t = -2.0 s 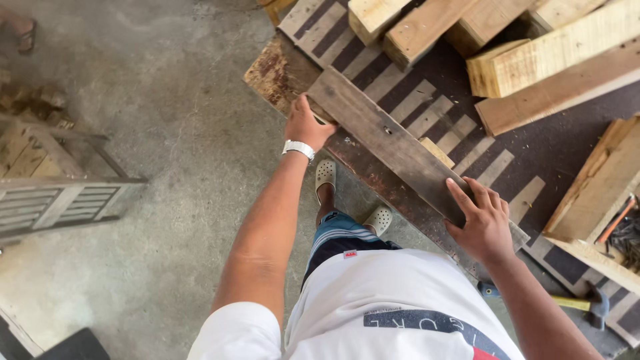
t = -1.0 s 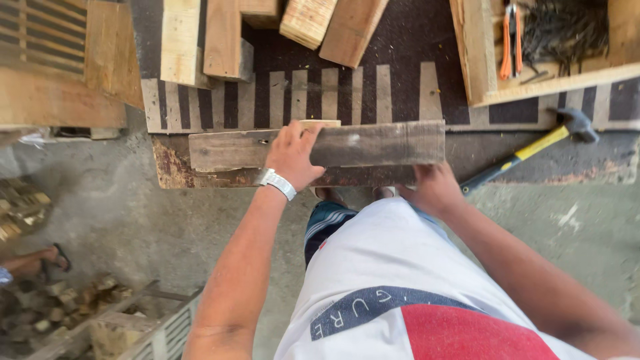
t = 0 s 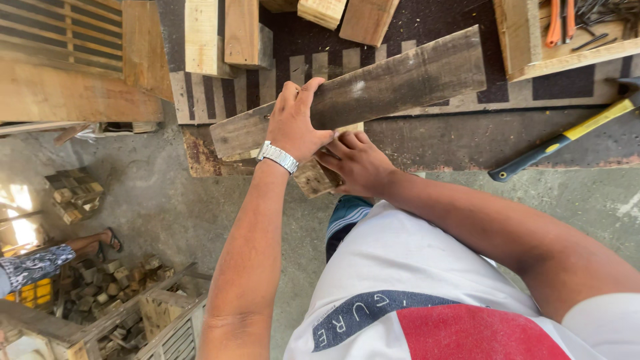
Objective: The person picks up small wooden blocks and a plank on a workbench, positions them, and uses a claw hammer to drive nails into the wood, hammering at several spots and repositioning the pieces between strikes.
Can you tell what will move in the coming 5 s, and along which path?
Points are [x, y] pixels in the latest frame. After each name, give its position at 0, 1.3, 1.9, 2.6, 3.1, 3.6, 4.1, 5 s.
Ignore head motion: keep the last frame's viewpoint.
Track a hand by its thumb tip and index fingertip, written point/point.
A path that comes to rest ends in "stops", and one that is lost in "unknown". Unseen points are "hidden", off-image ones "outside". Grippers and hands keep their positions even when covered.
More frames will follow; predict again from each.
long dark weathered plank: [350, 97] [344, 148] [353, 151] [357, 150] [352, 150] [349, 150] [347, 149] [344, 146]
small pale wooden block: [347, 132] [451, 139] [466, 147] [464, 149] [459, 149] [454, 149] [459, 150] [459, 151]
left hand: [331, 136]/[320, 81] [350, 175]/[348, 124] [425, 178]/[433, 125] [427, 179]/[433, 128] [419, 180]/[429, 128] [418, 178]/[427, 127] [417, 180]/[426, 127] [385, 159]/[394, 146]
right hand: [338, 195]/[318, 153] [443, 174]/[462, 127] [444, 175]/[457, 127] [441, 178]/[454, 129] [439, 178]/[451, 130] [436, 178]/[449, 129] [435, 183]/[453, 119] [524, 149]/[558, 131]

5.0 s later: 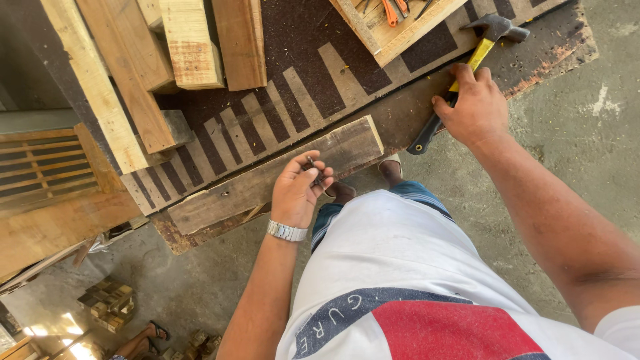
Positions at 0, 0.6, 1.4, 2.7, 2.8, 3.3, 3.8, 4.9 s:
yellow-handled claw hammer: [465, 78] [490, 104] [439, 232] [418, 214] [410, 195] [406, 194] [439, 211] [416, 194]
small bunch of nails: [315, 172] [311, 179] [351, 126] [370, 136] [371, 137] [372, 136] hidden hidden
left hand: [314, 171]/[317, 156] [315, 167]/[315, 165] [357, 132]/[358, 128] [374, 135]/[373, 133] [375, 135]/[373, 134] [374, 135]/[373, 134] [368, 151]/[359, 110] [356, 159]/[344, 114]
right hand: [436, 102]/[457, 71] [478, 116]/[493, 77] [434, 235]/[432, 211] [411, 230]/[418, 212] [405, 216]/[411, 203] [402, 209]/[408, 207] [431, 228]/[435, 224] [408, 208]/[395, 210]

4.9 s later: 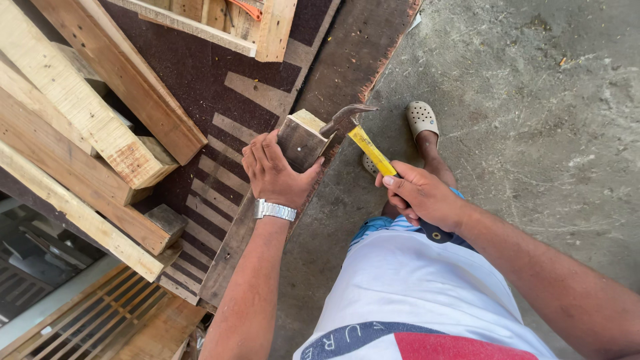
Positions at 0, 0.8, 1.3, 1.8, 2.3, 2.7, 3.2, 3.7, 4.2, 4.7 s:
long dark weathered plank: [255, 215] [268, 216] [268, 215] [266, 215] [267, 207] stops
yellow-handled claw hammer: [380, 163] [381, 150] [380, 152] [396, 142] [379, 172] [393, 176] [406, 178] [363, 181] [361, 176] [361, 175]
left hand: [318, 161]/[276, 131] [332, 154]/[287, 126] [333, 152]/[286, 120] [318, 142]/[284, 111] [298, 142]/[294, 133] [307, 149]/[303, 133] [293, 142]/[295, 136] [295, 141]/[296, 137] [305, 138]/[307, 132] [308, 139]/[309, 134]
right hand: [389, 179]/[381, 188] [393, 175]/[404, 168] [388, 171]/[404, 168] [404, 172]/[417, 176] [394, 198]/[403, 194] [408, 214]/[402, 204] [416, 199]/[434, 198] [376, 200]/[389, 193] [374, 195]/[389, 192] [371, 197]/[387, 191]

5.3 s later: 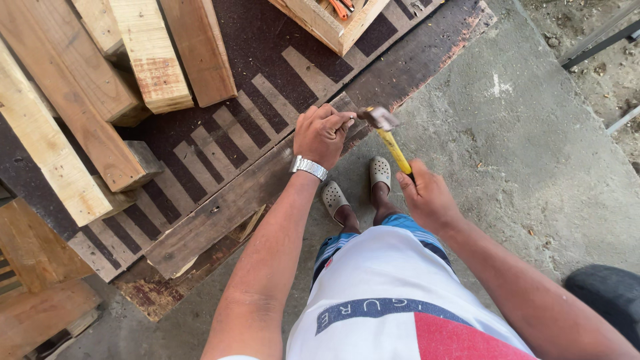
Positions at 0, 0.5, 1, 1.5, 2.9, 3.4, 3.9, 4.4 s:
yellow-handled claw hammer: [396, 153] [420, 168] [414, 158] [416, 137] [401, 132] [413, 124] [399, 136] [449, 131]
left hand: [349, 121]/[352, 119] [352, 147]/[328, 99] [347, 149]/[323, 109] [347, 148]/[319, 107] stops
right hand: [397, 173]/[407, 177] [420, 189]/[427, 192] [418, 179]/[424, 182] [428, 162]/[431, 165] [414, 151]/[426, 154] [426, 147]/[432, 152] [413, 157]/[420, 160] [424, 146]/[435, 154]

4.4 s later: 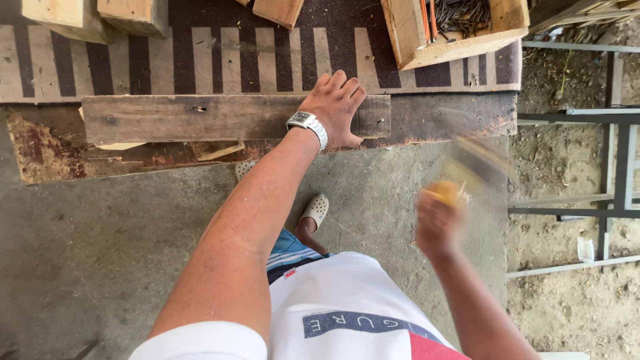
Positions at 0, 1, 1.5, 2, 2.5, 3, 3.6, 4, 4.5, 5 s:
long dark weathered plank: [237, 118] [236, 117] [236, 117] [235, 116] [236, 117] [236, 116] [240, 117] [242, 116] [252, 116] [252, 116]
yellow-handled claw hammer: [455, 185] [421, 164] [400, 164] [528, 210] [402, 162] [397, 163] [458, 167] [394, 160] stops
small weathered wooden block: [217, 149] [217, 149] [217, 149] [217, 149] [217, 149] [217, 149] [217, 149] [217, 149] [217, 149] [252, 88]
left hand: [358, 147]/[358, 92] [358, 145]/[358, 91] [359, 145]/[359, 89] [357, 145]/[355, 90] [359, 145]/[356, 91] [358, 147]/[354, 91] [358, 109]/[352, 94] [352, 99]/[354, 85] [261, 183]/[241, 178] [273, 139]/[266, 138]
right hand: [428, 184]/[429, 197] [429, 192]/[425, 203] [403, 189]/[407, 195] [464, 193]/[459, 197] [402, 182]/[408, 190] [408, 178]/[411, 186] [423, 184]/[421, 187] [390, 179]/[394, 184] [387, 177]/[392, 183] [387, 174]/[393, 180]

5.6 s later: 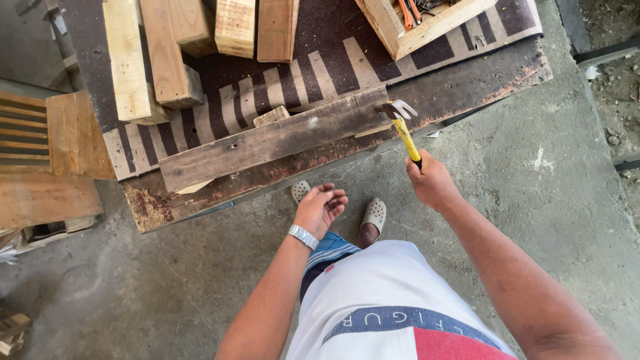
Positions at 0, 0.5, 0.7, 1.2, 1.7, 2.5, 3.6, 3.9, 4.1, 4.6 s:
long dark weathered plank: [277, 140] [277, 140] [277, 140] [277, 140] [277, 140] [277, 140] [267, 144] [266, 143] [262, 144] [269, 143]
yellow-handled claw hammer: [409, 143] [409, 144] [409, 143] [409, 144] [410, 143] [435, 115] [409, 119] [491, 94] [404, 131] [403, 141]
small bunch of nails: [331, 203] [344, 138] [346, 120] [355, 91] [360, 98] [361, 99] hidden hidden hidden hidden
left hand: [328, 193]/[332, 186] [339, 131]/[343, 127] [342, 113]/[345, 103] [352, 95]/[357, 95] [361, 101]/[361, 100] [362, 101]/[362, 100] [297, 102]/[290, 106] [296, 101]/[291, 96] [312, 115]/[305, 104] [340, 119]/[332, 121]
right hand: [406, 159]/[414, 164] [406, 159]/[414, 166] [407, 160]/[414, 167] [406, 160]/[414, 167] [406, 160]/[414, 167] [414, 140]/[419, 145] [417, 148]/[422, 146] [437, 140]/[444, 134] [409, 155]/[417, 156] [403, 164]/[405, 171]

